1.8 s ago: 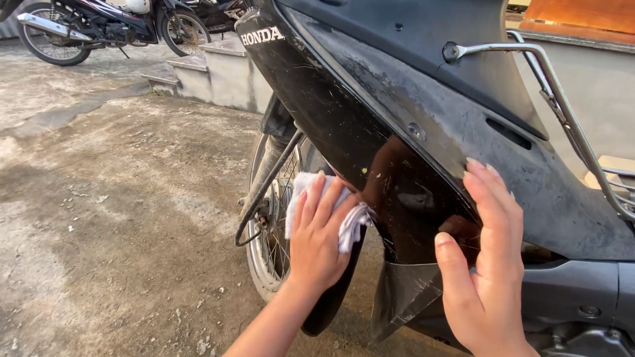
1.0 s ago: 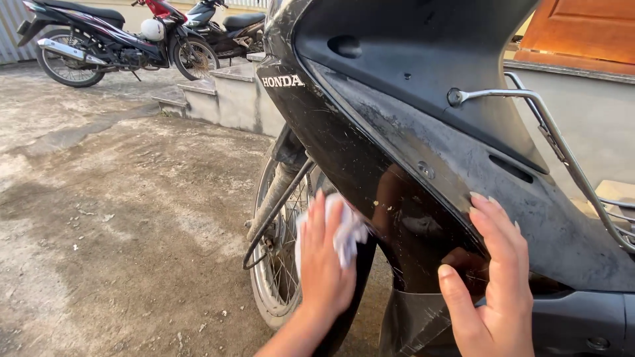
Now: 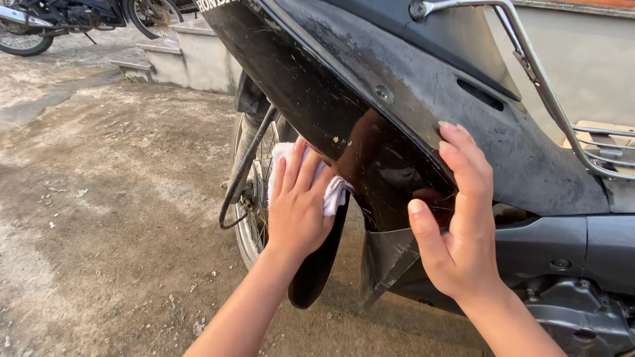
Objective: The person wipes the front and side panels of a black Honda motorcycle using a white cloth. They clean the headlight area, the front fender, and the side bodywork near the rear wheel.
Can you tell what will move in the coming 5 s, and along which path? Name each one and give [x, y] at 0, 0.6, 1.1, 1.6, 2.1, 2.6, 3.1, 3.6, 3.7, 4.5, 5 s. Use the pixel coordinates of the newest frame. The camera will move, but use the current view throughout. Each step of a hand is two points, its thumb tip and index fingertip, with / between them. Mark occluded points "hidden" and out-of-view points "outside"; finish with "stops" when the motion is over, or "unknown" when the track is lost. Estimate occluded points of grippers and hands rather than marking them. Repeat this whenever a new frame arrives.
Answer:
white cloth: [308, 178] [364, 201] [401, 258] [372, 296] [368, 280] [411, 245] [570, 121] [464, 156] [471, 170] [395, 94] [411, 113]
left hand: [327, 206]/[337, 165] [386, 225]/[367, 183] [428, 292]/[432, 265] [408, 325]/[384, 291] [393, 279]/[358, 243] [450, 289]/[427, 230] [598, 179]/[520, 70] [338, 134]/[287, 73] [335, 139]/[289, 77] [338, 150]/[292, 85] [340, 154]/[289, 85]
right hand: [420, 201]/[442, 149] [476, 204]/[443, 143] [498, 216]/[446, 146] [476, 204]/[443, 136] [472, 209]/[447, 140] [506, 198]/[452, 137] outside/[588, 66] [433, 184]/[449, 109] [450, 209]/[465, 130] [378, 130]/[382, 69] [409, 153]/[383, 88]

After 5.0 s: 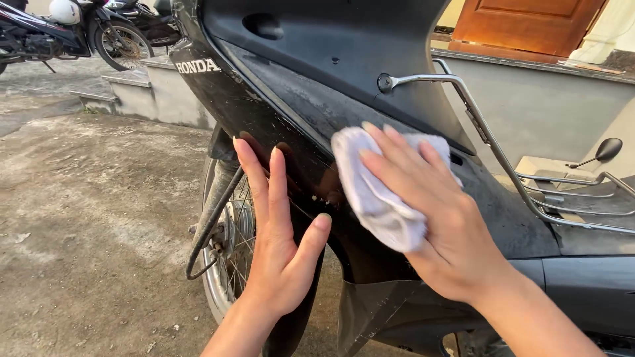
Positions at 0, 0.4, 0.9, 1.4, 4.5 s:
white cloth: [391, 183] [421, 199] [405, 179] [383, 168] hidden
left hand: [323, 213]/[274, 151] [326, 215]/[276, 152] [320, 259]/[276, 195] [305, 257]/[279, 200] outside
right hand: [392, 223]/[364, 156] [414, 239]/[399, 173] [388, 219]/[377, 152] [372, 207]/[361, 141] [397, 211]/[375, 146]

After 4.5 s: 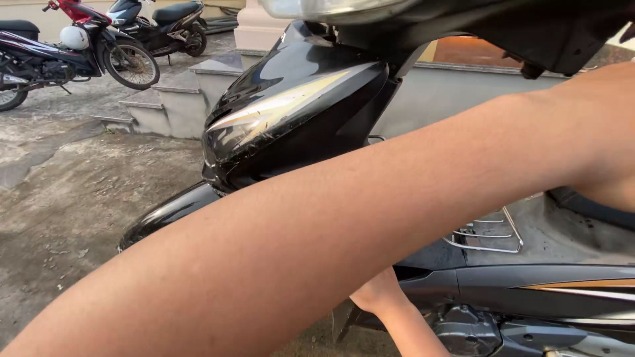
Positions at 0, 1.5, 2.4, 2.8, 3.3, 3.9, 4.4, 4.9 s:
white cloth: hidden [330, 244] [354, 249] [355, 254] [356, 261] [327, 241] [359, 255] [342, 254]
left hand: outside/[621, 156] [237, 149]/[230, 108] [230, 149]/[230, 107] [246, 154]/[231, 108] [245, 155]/[229, 109] [243, 153]/[230, 109] [239, 151]/[234, 110] [235, 151]/[234, 111]
right hand: [329, 259]/[320, 224] [312, 268]/[315, 225] [346, 271]/[354, 237] [354, 277]/[351, 240] [353, 282]/[350, 247] [312, 262]/[315, 223] [340, 279]/[351, 237] [327, 278]/[331, 233]

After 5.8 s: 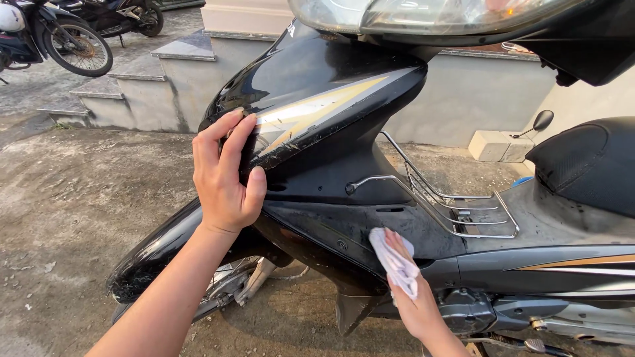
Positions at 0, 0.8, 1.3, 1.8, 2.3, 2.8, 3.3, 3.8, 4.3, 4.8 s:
white cloth: [394, 260] [334, 250] [381, 261] [405, 262] [400, 268] [396, 283] [373, 251] [347, 243] [329, 263] [172, 220]
left hand: [257, 167]/[250, 119] [254, 165]/[247, 120] [256, 166]/[248, 120] [256, 164]/[250, 120] [257, 167]/[250, 122] [254, 165]/[250, 122] [255, 163]/[247, 121] [255, 208]/[249, 168] [325, 267]/[301, 217] [205, 225]/[171, 197]
right hand: [388, 272]/[384, 238] [321, 276]/[315, 233] [374, 274]/[369, 239] [397, 266]/[392, 235] [398, 268]/[401, 240] [389, 286]/[400, 263] [360, 262]/[353, 231] [343, 246]/[319, 216] [320, 274]/[308, 224] [565, 99]/outside

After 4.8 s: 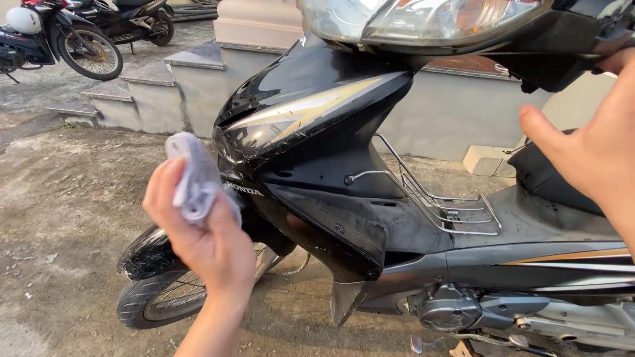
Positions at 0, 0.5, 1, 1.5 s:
white cloth: [198, 181] [276, 193] [242, 191] [217, 168]
left hand: [223, 189]/[199, 162] [315, 214]/[316, 192] [271, 201]/[230, 181] [238, 172]/[200, 159]
right hand: [523, 100]/[601, 61] [349, 170]/[337, 150] [324, 146]/[328, 109] [321, 149]/[324, 91]

